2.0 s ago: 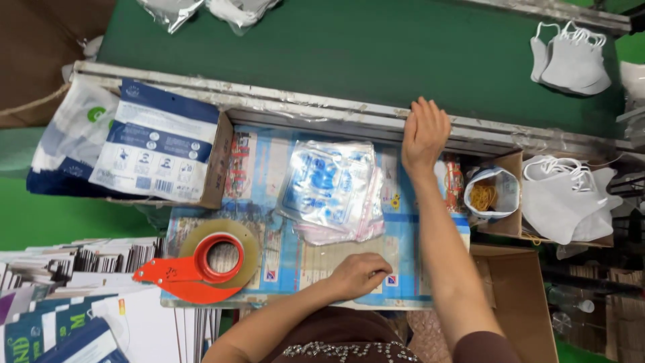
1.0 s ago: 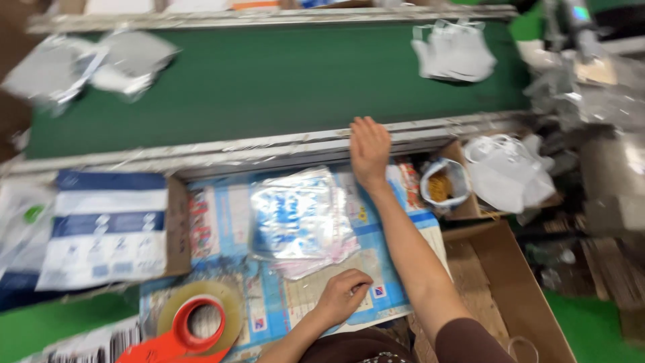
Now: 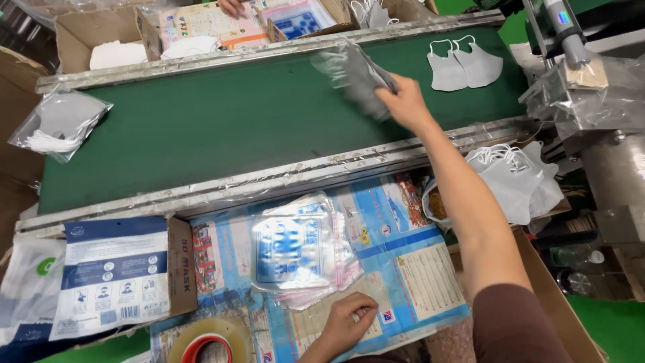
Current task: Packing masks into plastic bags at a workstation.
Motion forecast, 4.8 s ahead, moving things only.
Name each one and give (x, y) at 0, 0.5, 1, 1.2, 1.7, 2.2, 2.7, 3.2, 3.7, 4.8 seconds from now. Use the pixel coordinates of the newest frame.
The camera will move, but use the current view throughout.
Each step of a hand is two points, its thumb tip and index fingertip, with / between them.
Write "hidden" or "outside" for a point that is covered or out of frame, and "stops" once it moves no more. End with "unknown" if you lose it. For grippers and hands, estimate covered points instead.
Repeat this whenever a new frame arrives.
stack of grey masks: (365, 81) (314, 293) (349, 347) (334, 315) (337, 331) (344, 335) (356, 252) (342, 258) (346, 285) (345, 307)
clear plastic bag with blue print: (294, 249) (294, 249) (294, 249) (294, 249) (294, 249) (294, 249) (294, 249) (282, 248) (279, 290) (351, 318)
left hand: (372, 310)/(373, 307) (316, 316)/(307, 290) (259, 321)/(324, 325) (334, 357)/(338, 336) (343, 357)/(337, 322) (352, 361)/(356, 340) (316, 274)/(310, 262) (305, 260)/(302, 256) (321, 299)/(298, 265) (350, 320)/(346, 307)
right hand: (379, 98)/(377, 83) (360, 312)/(351, 267) (391, 359)/(370, 318) (359, 342)/(357, 312) (351, 337)/(345, 306) (357, 350)/(346, 311) (344, 292)/(342, 289) (347, 281)/(344, 271) (355, 305)/(356, 285) (364, 317)/(368, 308)

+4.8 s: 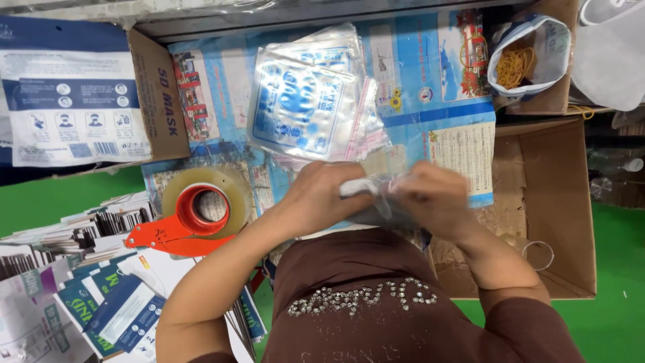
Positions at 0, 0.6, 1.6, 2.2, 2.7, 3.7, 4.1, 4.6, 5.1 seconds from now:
stack of grey masks: (381, 200) (351, 196) (366, 209) (453, 223) (398, 229) outside stops
clear plastic bag with blue print: (373, 200) (361, 187) (368, 200) (429, 219) (391, 230) outside stops
left hand: (371, 201)/(369, 186) (361, 194)/(356, 174) (354, 196)/(360, 155) (382, 195)/(400, 193) (322, 209)/(333, 209) (315, 116)/(324, 103) (372, 192)/(375, 190) (358, 188)/(357, 176) (342, 154)/(335, 104)
right hand: (386, 199)/(393, 190) (383, 190)/(386, 178) (565, 135)/(569, 139) (452, 225)/(447, 195) (426, 207)/(419, 207) (413, 131)/(413, 117) outside outside outside

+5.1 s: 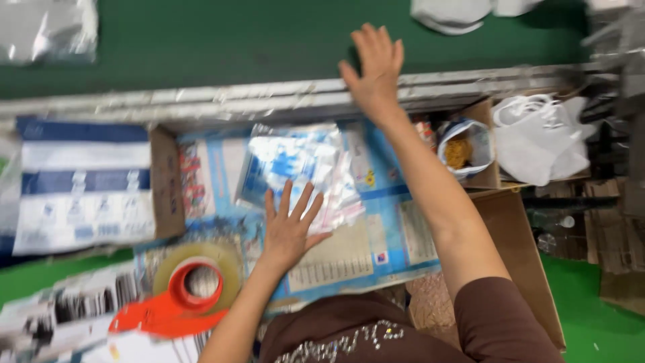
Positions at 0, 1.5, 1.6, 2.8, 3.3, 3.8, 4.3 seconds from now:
stack of grey masks: (450, 13) (338, 277) (353, 296) (345, 288) (348, 298) (354, 311) (352, 196)
left hand: (328, 235)/(320, 194) (328, 290)/(306, 234) (314, 314)/(304, 250) (328, 296)/(336, 278) (341, 302)/(343, 279) (348, 297)/(352, 284) (304, 187)/(301, 185)
right hand: (343, 67)/(356, 32) (345, 284)/(346, 246) (368, 300)/(356, 263) (352, 290)/(352, 254) (347, 282)/(341, 264) (352, 296)/(338, 258) (339, 212)/(341, 193)

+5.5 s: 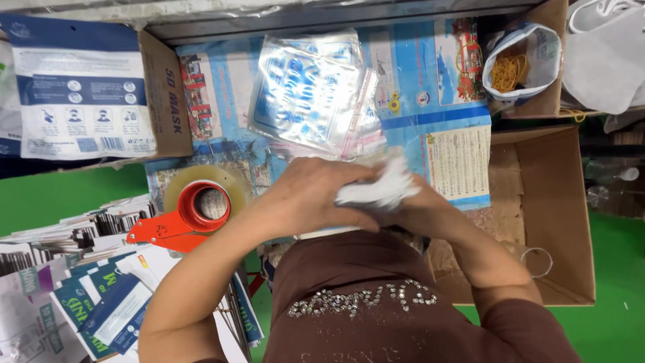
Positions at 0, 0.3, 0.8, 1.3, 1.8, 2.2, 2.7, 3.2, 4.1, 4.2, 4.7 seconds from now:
stack of grey masks: (375, 192) (366, 195) (365, 185) (367, 197) (375, 203) (395, 210) (385, 243) (376, 214) outside outside hidden
stack of grey masks: hidden hidden hidden hidden hidden hidden hidden hidden outside outside (310, 70)
clear plastic bag with blue print: (338, 192) (358, 194) (374, 179) (368, 189) (379, 195) (402, 199) (385, 240) (377, 212) outside outside hidden
left hand: (379, 226)/(374, 183) (376, 203)/(370, 180) (367, 180)/(351, 171) (374, 187)/(363, 132) (357, 175)/(366, 160) (376, 181)/(391, 177) (339, 206)/(353, 202) (330, 206)/(324, 201) (268, 127)/(270, 120) (270, 125)/(272, 117) (278, 104)/(266, 68)
right hand: (357, 202)/(350, 195) (371, 209)/(361, 193) (424, 152)/(427, 149) (377, 150)/(375, 128) outside/(641, 191) (485, 210)/(489, 196) (427, 208)/(422, 205) (422, 177)/(428, 168) outside outside (331, 67)/(322, 18)

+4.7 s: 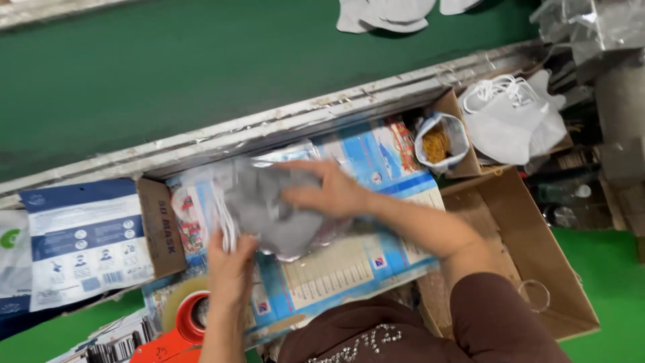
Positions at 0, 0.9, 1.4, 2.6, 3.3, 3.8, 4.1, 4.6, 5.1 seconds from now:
stack of grey masks: (274, 207) (341, 295) (352, 281) (361, 329) (351, 214) (364, 240) (355, 249) (369, 322) (340, 306)
clear plastic bag with blue print: (275, 202) (275, 202) (275, 202) (275, 202) (272, 209) (288, 254) (284, 257) (353, 316) (341, 292)
left hand: (254, 237)/(238, 209) (257, 298)/(316, 275) (343, 313)/(336, 290) (345, 328)/(347, 303) (297, 221)/(294, 218) (332, 283)/(329, 274) (333, 291)/(330, 284) (355, 345)/(357, 319) (347, 301)/(340, 281)
right hand: (289, 201)/(274, 168) (365, 306)/(348, 267) (359, 286)/(352, 257) (354, 308)/(342, 268) (341, 237)/(341, 217) (350, 262)/(349, 241) (353, 279)/(352, 259) (341, 315)/(330, 298) (352, 298)/(353, 288)

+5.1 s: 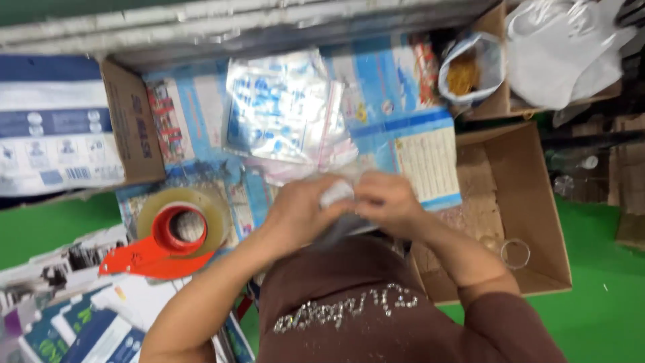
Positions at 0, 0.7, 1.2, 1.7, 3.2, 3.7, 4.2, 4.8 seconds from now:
stack of grey masks: (341, 212) (344, 200) (341, 227) (352, 220) (354, 240) outside outside hidden
stack of grey masks: hidden hidden hidden hidden hidden hidden outside (285, 137)
clear plastic bag with blue print: (341, 207) (343, 194) (338, 216) (351, 211) (352, 238) outside outside hidden
left hand: (349, 206)/(346, 186) (325, 198)/(320, 180) (334, 203)/(325, 159) (336, 202)/(324, 157) (303, 237)/(306, 231) (175, 75)/(143, 54) (221, 148)/(215, 129) (276, 157)/(261, 133)
right hand: (354, 208)/(357, 198) (376, 162)/(388, 133) (341, 175)/(338, 162) (395, 139)/(396, 133) (389, 216)/(387, 209) (376, 39)/(391, 2) outside (311, 168)/(297, 121)

